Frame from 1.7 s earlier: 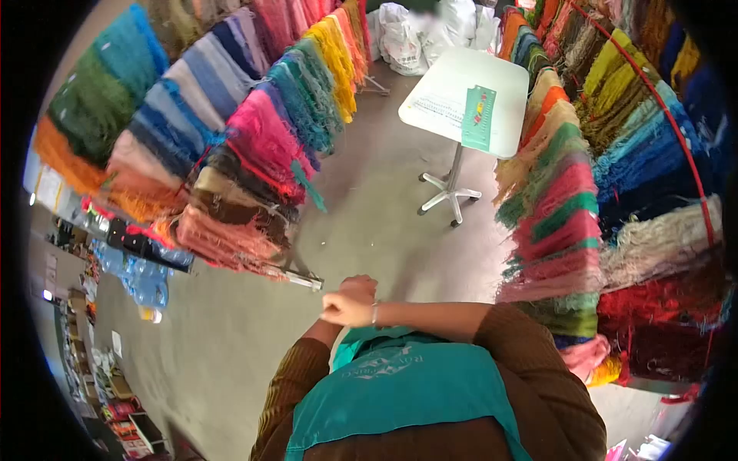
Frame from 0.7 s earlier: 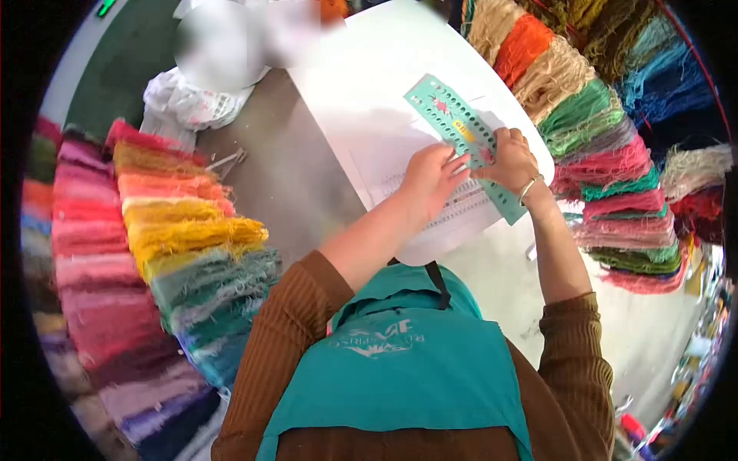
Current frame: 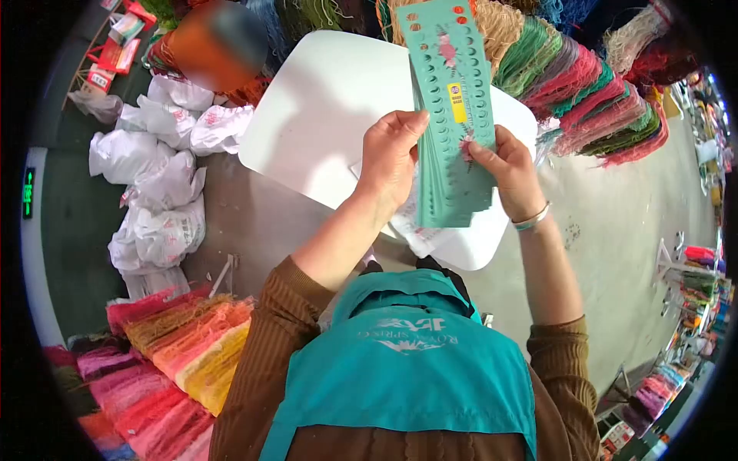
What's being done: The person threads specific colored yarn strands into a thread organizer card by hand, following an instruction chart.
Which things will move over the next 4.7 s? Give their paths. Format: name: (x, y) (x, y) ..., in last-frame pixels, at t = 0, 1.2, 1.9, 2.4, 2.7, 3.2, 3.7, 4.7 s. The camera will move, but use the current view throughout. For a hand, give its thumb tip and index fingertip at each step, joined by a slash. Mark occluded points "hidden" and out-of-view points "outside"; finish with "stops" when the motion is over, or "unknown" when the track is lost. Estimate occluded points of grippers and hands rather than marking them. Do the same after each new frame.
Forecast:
stack of green thread organizer cards: (454, 113) (423, 114) (376, 109) (378, 109) (390, 111) (372, 117) (448, 170) (535, 263)
stack of green thread organizer cards: hidden (349, 107) (305, 96) (305, 96) (339, 104) (351, 120) stops
white printed instruction chart: (413, 219) (413, 219) (413, 219) (413, 219) (413, 219) (413, 219) (413, 219) (442, 161)
left hand: (423, 114)/(423, 120) (340, 84)/(341, 90) (341, 97)/(346, 104) (344, 93)/(345, 99) (341, 92)/(339, 99) (364, 135)/(378, 142) (361, 179)/(382, 160) (393, 93)/(403, 101)
right hand: (472, 144)/(470, 139) (427, 147)/(427, 139) (392, 150)/(396, 141) (393, 145)/(399, 135) (404, 148)/(407, 139) (370, 166)/(380, 157) (430, 215)/(446, 204) (523, 276)/(528, 271)

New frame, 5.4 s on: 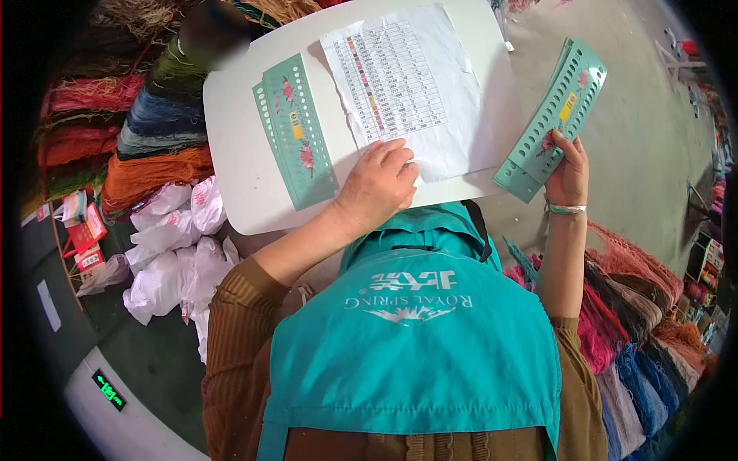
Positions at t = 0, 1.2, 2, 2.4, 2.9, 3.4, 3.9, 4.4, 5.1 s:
stack of green thread organizer cards: (559, 118) (567, 124) (569, 125) (534, 113) (530, 106) (611, 105) (425, 72) (345, 96) (333, 107)
white printed instruction chart: (401, 92) (407, 90) (419, 87) (428, 98) (425, 92) (423, 69) (307, 92) stops
left hand: (407, 187)/(413, 167) (428, 173)/(426, 174) (409, 127)/(409, 123) outside outside (422, 114)/(427, 108) (381, 108)/(396, 106) (305, 138)/(310, 145) (288, 144)/(301, 146)
right hand: (557, 134)/(556, 122) (566, 139)/(563, 128) (567, 140)/(564, 128) (537, 130)/(532, 117) (531, 128)/(525, 116) (611, 124)/(606, 115) (434, 108)/(427, 94) (348, 127)/(345, 116) (342, 136)/(337, 122)

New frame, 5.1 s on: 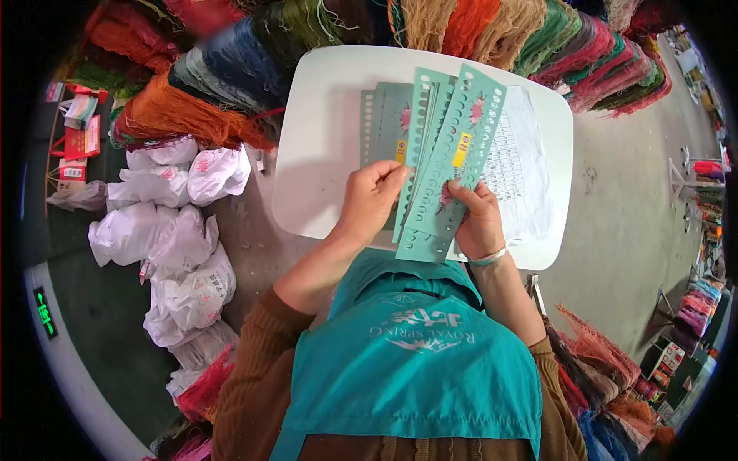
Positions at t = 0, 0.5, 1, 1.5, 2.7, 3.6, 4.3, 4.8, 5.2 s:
stack of green thread organizer cards: (458, 157) (488, 160) (552, 164) (642, 187) (665, 49) outside outside hidden hidden
left hand: (403, 169)/(409, 175) (450, 197)/(455, 167) (565, 188)/(572, 166) (639, 191)/(640, 182) (661, 62)/(659, 59) (641, 76)/(637, 78) (658, 112)/(656, 115) (679, 108)/(677, 108) (654, 225)/(655, 225)
right hand: (455, 185)/(451, 170) (475, 196)/(479, 179) (561, 202)/(563, 183) (668, 197)/(663, 186) (675, 63)/(673, 61) outside (546, 6)/(544, 7) (607, 79)/(606, 77) (601, 119)/(598, 116)

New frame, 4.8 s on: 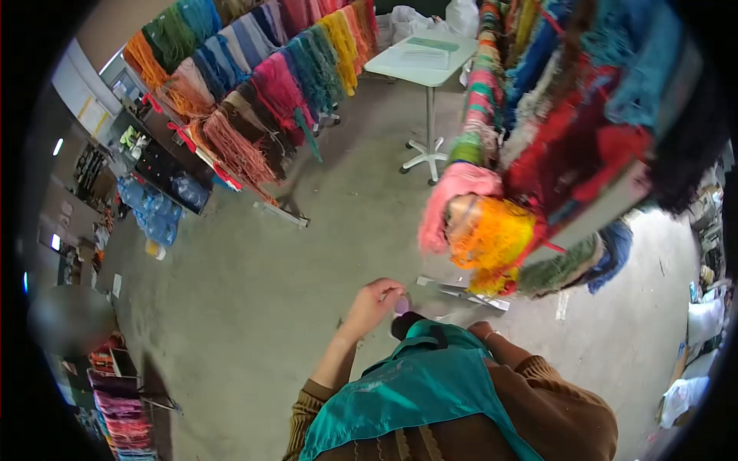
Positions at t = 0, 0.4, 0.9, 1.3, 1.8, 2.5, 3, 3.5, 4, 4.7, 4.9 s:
stack of green thread organizer cards: (431, 44) (431, 44) (431, 44) (431, 44) (432, 42) (432, 42) (429, 37) (396, 47) (404, 52) stops
left hand: (398, 293)/(401, 289) (265, 297)/(264, 302) (278, 198)/(276, 202) (360, 51)/(364, 48) (415, 37)/(421, 31) (427, 33)/(427, 36) (424, 28)/(426, 30) (414, 26)/(425, 30) (419, 41)/(418, 44) (424, 38)/(423, 40) (425, 38)/(424, 40)
right hand: (468, 332)/(470, 334) (419, 306)/(424, 308) (403, 166)/(398, 170) (380, 63)/(383, 62) (385, 54)/(395, 49) (418, 30)/(423, 39) (409, 19)/(418, 19) (391, 42)/(390, 44) (399, 49)/(402, 52) (405, 51)/(406, 54) (406, 54)/(408, 58)

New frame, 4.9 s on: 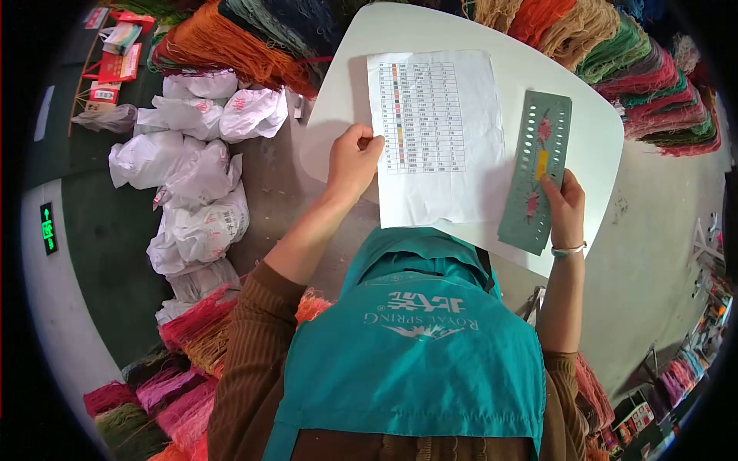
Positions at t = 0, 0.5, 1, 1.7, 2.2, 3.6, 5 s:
stack of green thread organizer cards: (537, 168) (537, 163) (535, 161) (527, 146) (524, 140) (392, 193) hidden
white printed instruction chart: (436, 136) (434, 135) (426, 132) (421, 129) (420, 134) (420, 134) hidden
left hand: (380, 139)/(378, 142) (377, 140)/(374, 144) (368, 137)/(367, 140) (365, 136)/(364, 137) (467, 159)/(469, 155) (215, 252)/(219, 246) (130, 381)/(122, 380)
right hand: (545, 177)/(543, 171) (549, 172)/(550, 162) (547, 171)/(549, 160) (542, 157)/(544, 140) (539, 155)/(536, 139) (316, 159)/(318, 151) (138, 362)/(138, 361)

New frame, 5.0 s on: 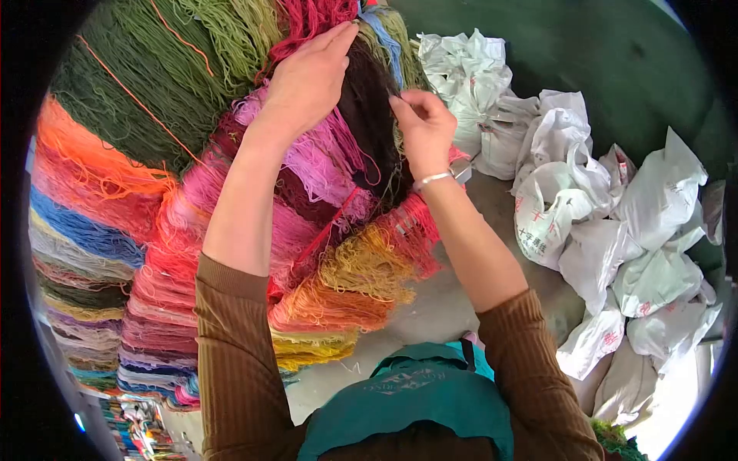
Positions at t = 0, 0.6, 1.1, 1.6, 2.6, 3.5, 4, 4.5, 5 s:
dark brown yarn strands: (386, 95) (400, 105) hidden hidden (407, 104) (549, 300) (589, 385) outside outside
left hand: (341, 59)/(353, 25) (347, 56)/(354, 22) (353, 49)/(352, 28) (356, 50)/(355, 28) (353, 53)/(352, 28) (358, 51)/(355, 28) (533, 274)/(542, 270) outside outside
right hand: (395, 100)/(401, 99) (417, 121)/(415, 120) (563, 348)/(565, 349) (549, 269)/(548, 267) (413, 103)/(416, 104) (576, 337)/(577, 338) (586, 390)/(588, 382) outside (367, 450)/(366, 445)

